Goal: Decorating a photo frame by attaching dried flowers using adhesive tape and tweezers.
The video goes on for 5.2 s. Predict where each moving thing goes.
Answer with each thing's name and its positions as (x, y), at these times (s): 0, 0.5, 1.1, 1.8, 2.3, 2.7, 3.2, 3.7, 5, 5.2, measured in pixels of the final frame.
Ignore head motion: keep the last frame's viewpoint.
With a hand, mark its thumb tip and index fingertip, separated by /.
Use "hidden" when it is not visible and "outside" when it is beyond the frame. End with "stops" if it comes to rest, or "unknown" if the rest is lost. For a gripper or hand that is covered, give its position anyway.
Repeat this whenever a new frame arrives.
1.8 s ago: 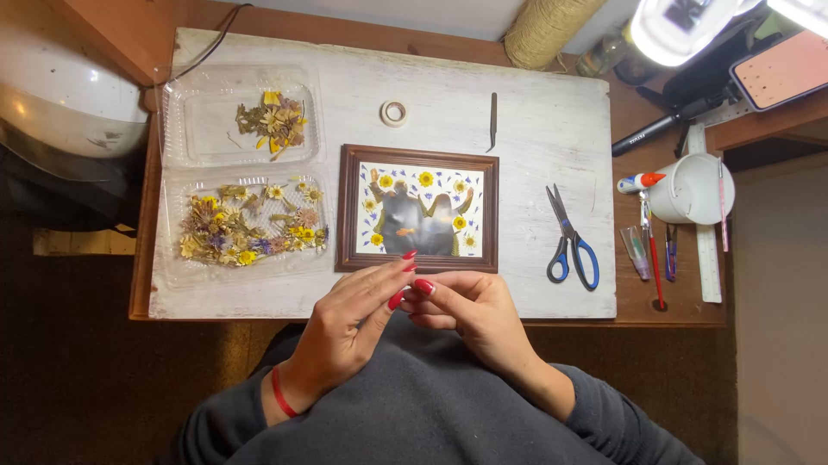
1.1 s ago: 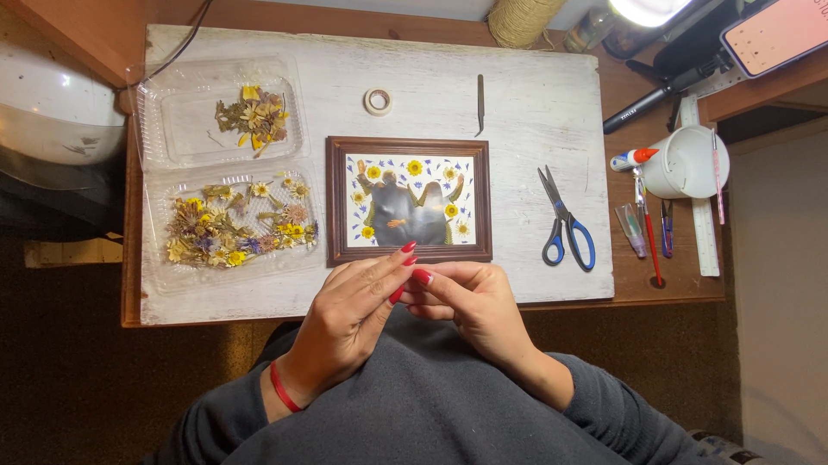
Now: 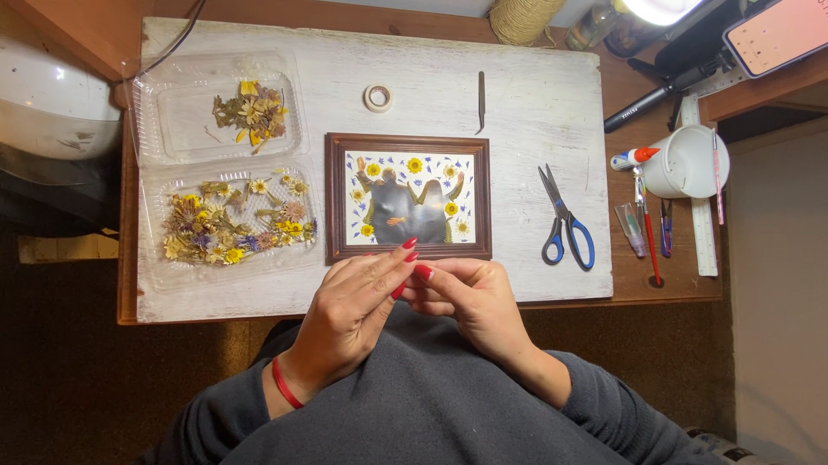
small piece of tape: hidden hidden (427, 251) (402, 246) (414, 254) (414, 257) (416, 256) (412, 257) (399, 265) (400, 264)
left hand: (394, 294)/(414, 259) (398, 292)/(415, 260) (385, 279)/(416, 256) (373, 270)/(399, 249) (379, 276)/(407, 256) (378, 272)/(412, 260) (389, 278)/(413, 259) (389, 276)/(411, 256) (388, 276)/(391, 269) (388, 278)/(391, 269)
right hand: (431, 270)/(413, 273) (432, 271)/(413, 272) (452, 257)/(439, 258) (512, 217)/(513, 212) (433, 258)/(431, 248) (423, 263)/(423, 253) (421, 260)/(427, 253) (423, 263)/(423, 254) (416, 261)/(425, 246) (416, 260)/(426, 246)

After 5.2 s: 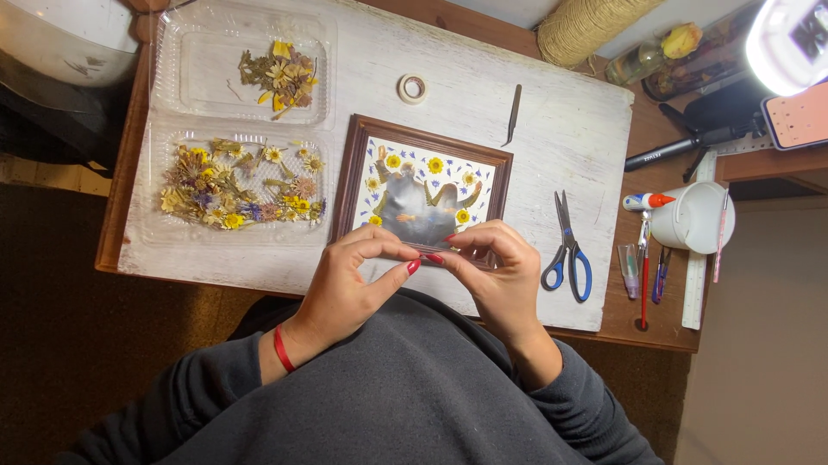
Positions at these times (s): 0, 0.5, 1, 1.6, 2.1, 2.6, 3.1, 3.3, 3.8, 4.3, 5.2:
curved metal tweezers: (514, 115) (514, 115) (514, 115) (512, 109) (520, 89) (439, 129) (427, 135) (425, 135) (494, 91) (496, 95) (455, 219)
small piece of tape: (423, 256) (424, 257) (421, 257) (403, 244) (384, 232) (382, 233) (381, 233) (380, 233) (379, 234) (379, 235) (398, 236)
left hand: (410, 267)/(414, 258) (411, 265)/(412, 261) (409, 264)/(412, 261) (395, 252)/(396, 250) (372, 242)/(376, 239) (370, 241)/(373, 239) (369, 242)/(371, 240) (369, 242)/(371, 240) (368, 244)/(369, 242) (369, 244)/(370, 241) (385, 245)/(388, 241)
right hand: (439, 255)/(453, 243) (439, 255)/(450, 244) (448, 253)/(458, 237) (507, 120)/(523, 115) (520, 102)/(531, 93) (433, 143)/(435, 141) (423, 151)/(424, 147) (423, 151)/(423, 149) (483, 97)/(487, 99) (491, 100)/(495, 99) (450, 223)/(453, 216)

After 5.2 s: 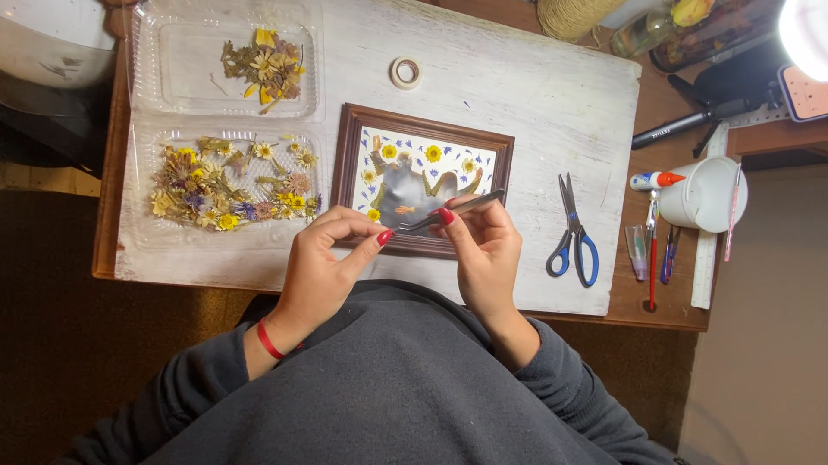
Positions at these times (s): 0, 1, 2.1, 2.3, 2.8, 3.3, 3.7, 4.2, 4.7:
curved metal tweezers: (452, 211) (450, 216) (458, 188) stops
left hand: (381, 240)/(384, 236) (385, 245)/(388, 241) (405, 203)/(409, 177) (406, 202)/(410, 177) (402, 200)/(412, 174) (400, 200)/(413, 173) (395, 196)/(412, 171) (417, 209)/(406, 176) (417, 209)/(412, 171)
right hand: (447, 215)/(449, 207) (445, 218)/(447, 214) (456, 181)/(461, 185) stops

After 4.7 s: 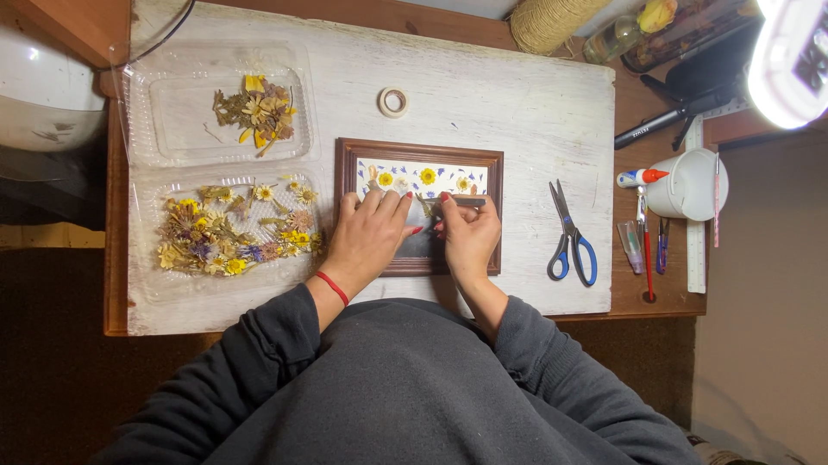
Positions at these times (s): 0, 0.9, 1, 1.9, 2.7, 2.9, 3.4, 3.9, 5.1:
curved metal tweezers: (453, 201) (494, 98) (489, 101) (482, 107) (465, 144) (447, 169) (438, 174) (436, 175) (452, 176)
tiny blue dried petal: (454, 124) (454, 124) (454, 124) (455, 120) (440, 169) (424, 187) hidden hidden (421, 194)
left hand: (415, 231)/(406, 195) (401, 236)/(393, 202) (400, 236)/(389, 201) (391, 238)/(381, 205) (391, 242)/(383, 211) (397, 237)/(391, 206) (406, 232)/(403, 200) (412, 231)/(410, 193) (413, 231)/(410, 191)
right hand: (445, 198)/(453, 201) (490, 102)/(497, 105) (483, 106)/(496, 113) (480, 109)/(488, 113) (462, 145)/(467, 145) (445, 172)/(450, 172) (436, 178)/(447, 179) (435, 180)/(444, 179) (450, 179)/(455, 179)

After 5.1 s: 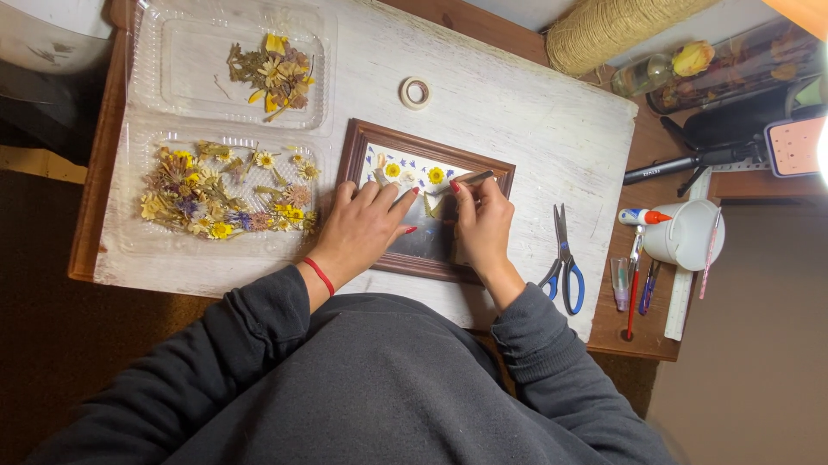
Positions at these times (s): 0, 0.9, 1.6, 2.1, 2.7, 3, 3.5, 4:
curved metal tweezers: (461, 182) (459, 180) (464, 177) (524, 131) (504, 120) stops
roll of white adhesive tape: (414, 92) (414, 92) (414, 92) (414, 92) (414, 92) (417, 87) (397, 167) (342, 234)
left hand: (408, 229)/(414, 188) (408, 231)/(413, 189) (408, 229)/(411, 189) (395, 215)/(387, 211) (425, 104)/(436, 90) (428, 99)/(429, 97) (407, 186)/(400, 188) (344, 252)/(345, 246)
right hand: (456, 184)/(461, 186) (452, 182)/(455, 183) (461, 177)/(460, 176) (525, 132)/(545, 122) (547, 139)/(557, 137) (552, 209)/(557, 198) (507, 198)/(507, 195) (482, 174)/(478, 164)

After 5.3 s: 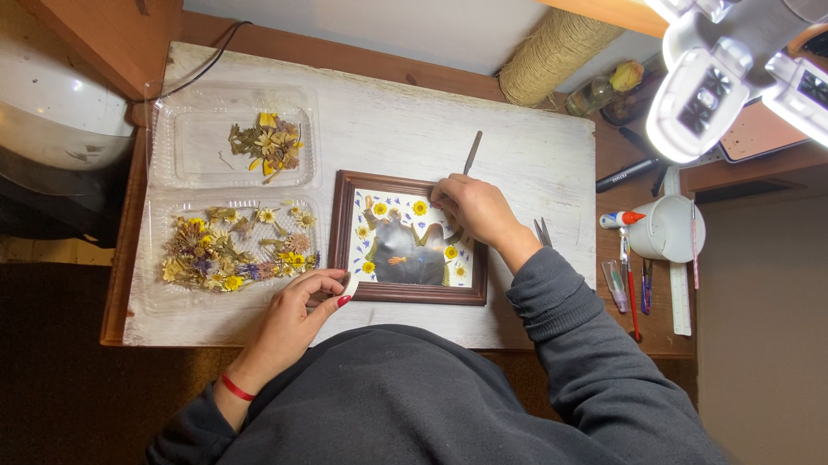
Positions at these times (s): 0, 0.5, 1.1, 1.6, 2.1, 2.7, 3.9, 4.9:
roll of white adhesive tape: (348, 287) (349, 286) (351, 285) (351, 286) (351, 286) (352, 287) (355, 286) (410, 317)
left hand: (340, 299)/(341, 293) (339, 299)/(341, 293) (340, 300)/(340, 296) (342, 301)/(340, 297) (339, 300)/(339, 298) (341, 301)/(340, 299) (344, 302)/(346, 300) (428, 355)/(412, 315)
right hand: (438, 203)/(437, 197) (445, 207)/(443, 203) (440, 213)/(439, 210) (443, 211)/(438, 206) (437, 215)/(431, 208) (441, 218)/(438, 211) (468, 217)/(466, 208) (441, 348)/(427, 311)

